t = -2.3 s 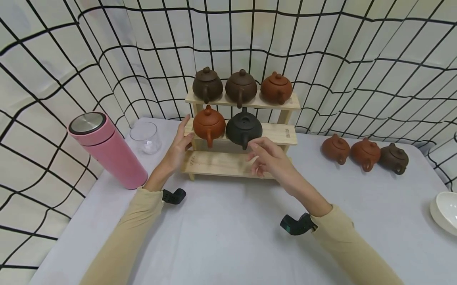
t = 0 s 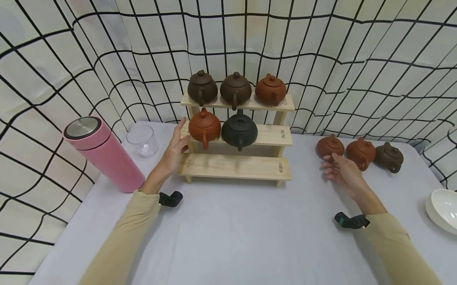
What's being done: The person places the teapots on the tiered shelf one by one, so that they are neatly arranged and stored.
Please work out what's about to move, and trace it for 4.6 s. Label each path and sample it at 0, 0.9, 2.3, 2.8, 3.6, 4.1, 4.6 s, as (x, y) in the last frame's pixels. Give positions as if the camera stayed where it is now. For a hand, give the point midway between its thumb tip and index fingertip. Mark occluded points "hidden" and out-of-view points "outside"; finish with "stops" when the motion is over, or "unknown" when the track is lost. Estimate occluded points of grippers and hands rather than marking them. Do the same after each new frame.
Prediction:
reddish-brown clay teapot: (330, 147) (317, 134) (276, 129) stops
right hand: (318, 156) (316, 148) (270, 143) (267, 144) (337, 151) (357, 163) (341, 161)

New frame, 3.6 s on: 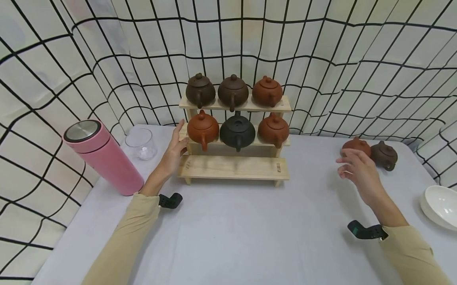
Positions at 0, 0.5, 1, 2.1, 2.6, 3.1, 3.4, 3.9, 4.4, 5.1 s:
orange-red clay teapot: (356, 148) (356, 148) (356, 148) (347, 134) (296, 126) (219, 179) (215, 178) (209, 168) (201, 166) (199, 165)
right hand: (333, 150) (353, 162) (338, 161) (335, 151) (300, 160) (231, 205) (220, 198) (208, 186) (189, 187) (189, 188)

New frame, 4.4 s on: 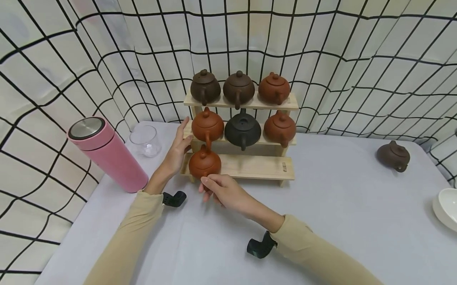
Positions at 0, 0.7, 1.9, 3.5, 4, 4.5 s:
dark brown clay teapot: (393, 155) (393, 155) (393, 155) hidden (393, 137) (350, 120)
right hand: (193, 186) (193, 187) (404, 147) unknown

